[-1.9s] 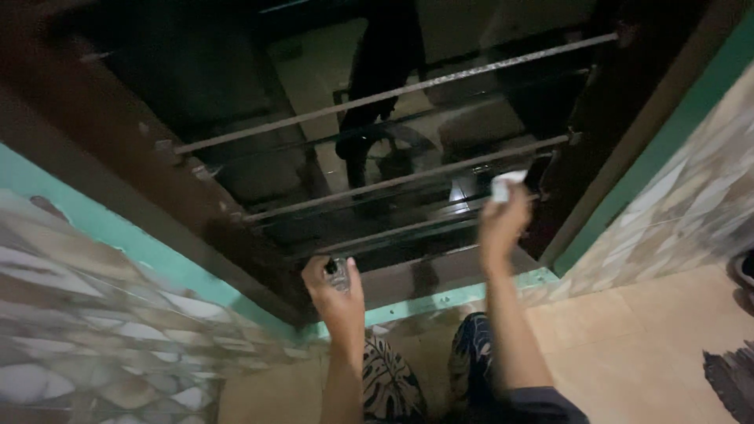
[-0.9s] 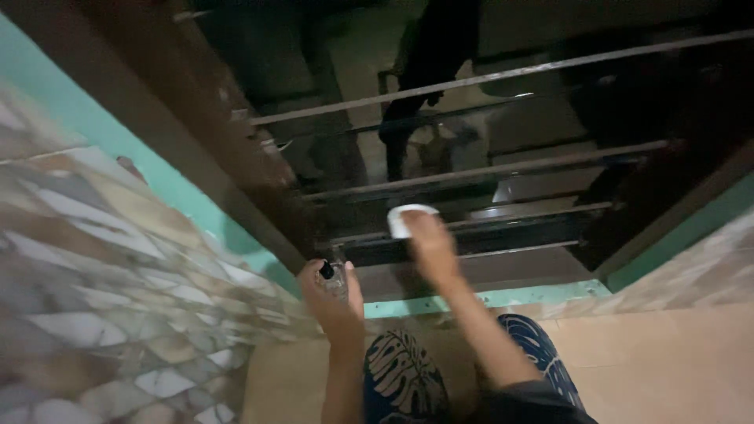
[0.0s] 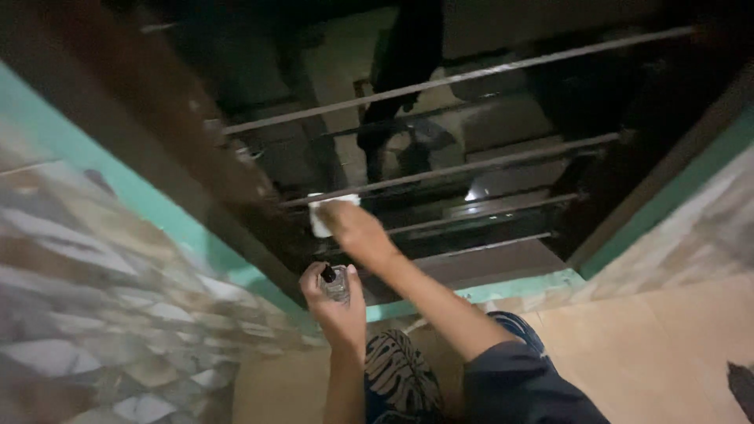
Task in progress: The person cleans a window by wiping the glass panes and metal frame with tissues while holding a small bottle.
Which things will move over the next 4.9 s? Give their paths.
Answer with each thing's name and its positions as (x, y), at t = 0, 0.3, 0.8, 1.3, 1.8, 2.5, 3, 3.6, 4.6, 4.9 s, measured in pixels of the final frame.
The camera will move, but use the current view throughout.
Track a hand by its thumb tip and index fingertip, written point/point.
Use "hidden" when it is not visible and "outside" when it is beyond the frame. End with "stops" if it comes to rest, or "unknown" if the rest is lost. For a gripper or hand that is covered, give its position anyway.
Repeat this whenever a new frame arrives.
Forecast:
small clear bottle with black top: (335, 283) (351, 282) (351, 285) (318, 296) (339, 287) (362, 287) (314, 309) (349, 292) (344, 301) (351, 308)
white tissue: (330, 213) (528, 172) (492, 200) (338, 231) (451, 205) (496, 222) (340, 255) (423, 242) (445, 250) (437, 267)
left hand: (349, 269)/(324, 265) (367, 267)/(342, 263) (368, 272)/(340, 268) (336, 281)/(308, 277) (355, 275)/(328, 271) (377, 274)/(350, 267) (333, 297)/(305, 291) (367, 279)/(339, 272) (360, 291)/(333, 284) (367, 298)/(342, 288)
right hand: (335, 231)/(319, 210) (525, 193)/(517, 169) (490, 208)/(491, 198) (346, 252)/(345, 243) (464, 225)/(446, 212) (493, 227)/(501, 213) (349, 267)/(346, 245) (426, 264)/(419, 250) (453, 259)/(444, 247) (445, 263)/(440, 255)

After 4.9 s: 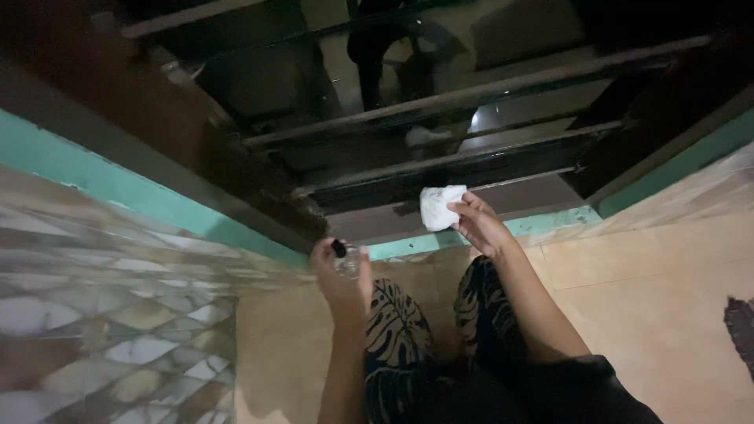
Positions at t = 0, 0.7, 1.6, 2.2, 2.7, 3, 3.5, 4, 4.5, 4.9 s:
small clear bottle with black top: (344, 258) (426, 251) (434, 247) (407, 242) (408, 244) (429, 246) (432, 243) (421, 244) (421, 245) (380, 248)
white tissue: (441, 207) (433, 215) (446, 234) (470, 232) (481, 233) (475, 255) (468, 246) (571, 185) (480, 202) (475, 205)
left hand: (362, 247)/(334, 237) (447, 259)/(439, 225) (455, 238)/(438, 229) (421, 231)/(414, 225) (428, 235)/(423, 229) (449, 239)/(442, 225) (449, 231)/(440, 224) (441, 230)/(432, 227) (439, 234)/(431, 229) (401, 245)/(381, 224)
right hand: (451, 204)/(444, 193) (453, 225)/(462, 201) (461, 230)/(456, 225) (503, 211)/(501, 201) (509, 212)/(505, 192) (472, 235)/(456, 207) (484, 235)/(463, 225) (573, 207)/(576, 191) (471, 220)/(475, 195) (459, 227)/(465, 208)

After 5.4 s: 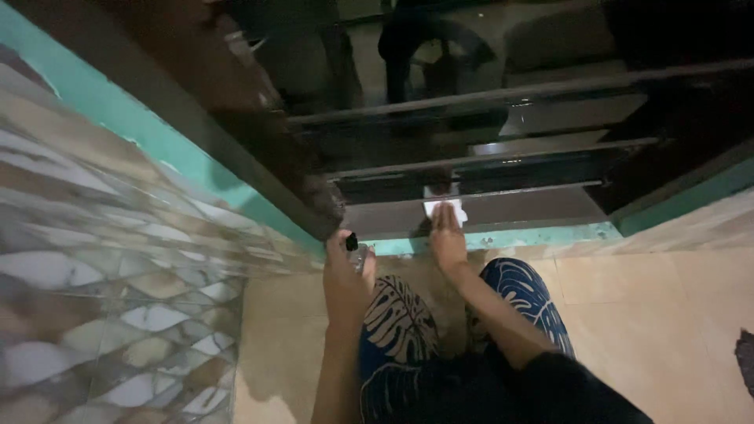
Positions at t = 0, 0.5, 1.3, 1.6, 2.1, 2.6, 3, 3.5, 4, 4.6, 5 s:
small clear bottle with black top: (355, 252) (324, 267) (331, 268) (334, 267) (336, 264) (327, 269) (357, 268) (350, 270) (333, 272) (326, 278) (326, 282)
white tissue: (444, 211) (361, 219) (360, 222) (356, 221) (350, 226) (370, 226) (376, 224) (364, 223) (351, 218) (353, 219) (379, 220)
left hand: (369, 249)/(347, 230) (337, 264)/(316, 247) (343, 269)/(322, 250) (347, 269)/(328, 249) (350, 266)/(331, 248) (342, 267)/(321, 249) (367, 270)/(350, 250) (361, 268)/(346, 250) (347, 272)/(329, 252) (341, 280)/(324, 260) (341, 281)/(325, 262)
right hand: (435, 228)/(435, 206) (355, 240)/(352, 219) (356, 252)/(349, 223) (354, 239)/(346, 224) (347, 237)/(342, 226) (387, 223)/(379, 217) (389, 226)/(385, 210) (385, 238)/(370, 222) (359, 234)/(349, 221) (364, 233)/(356, 225) (387, 221)/(387, 217)

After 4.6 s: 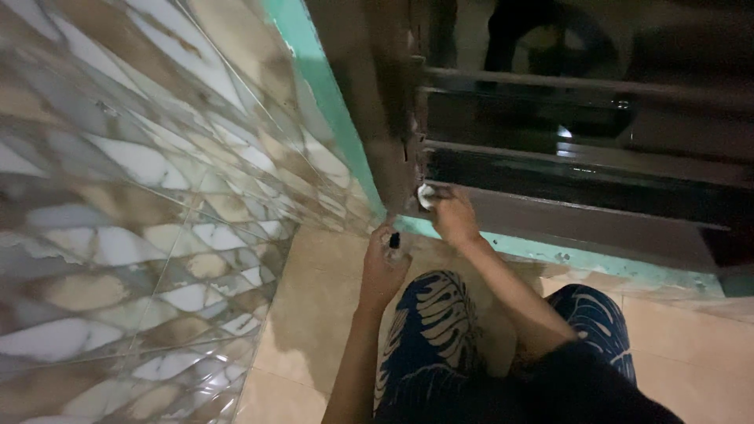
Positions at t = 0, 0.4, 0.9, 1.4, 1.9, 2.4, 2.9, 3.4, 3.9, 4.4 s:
small clear bottle with black top: (394, 247) (392, 251) (392, 253) (404, 250) (430, 246) (544, 260) (550, 262) (545, 258) (534, 255) (496, 242)
white tissue: (426, 196) (451, 203) (417, 196) (426, 193) (526, 212) (691, 242) (687, 236) (698, 230) (691, 233) (702, 242)
left hand: (407, 253)/(396, 229) (407, 254)/(396, 231) (407, 256)/(394, 232) (418, 255)/(406, 231) (448, 250)/(438, 228) (559, 269)/(555, 241) (566, 271)/(563, 242) (562, 267)/(557, 241) (550, 263)/(546, 235) (513, 250)/(505, 221)
right hand: (435, 212)/(428, 202) (460, 207)/(460, 202) (418, 211)/(428, 195) (431, 207)/(433, 195) (530, 228)/(537, 212) (691, 267)/(691, 266) (681, 251)/(679, 251) (694, 258)/(694, 250) (675, 245)/(673, 244) (697, 250)/(693, 250)

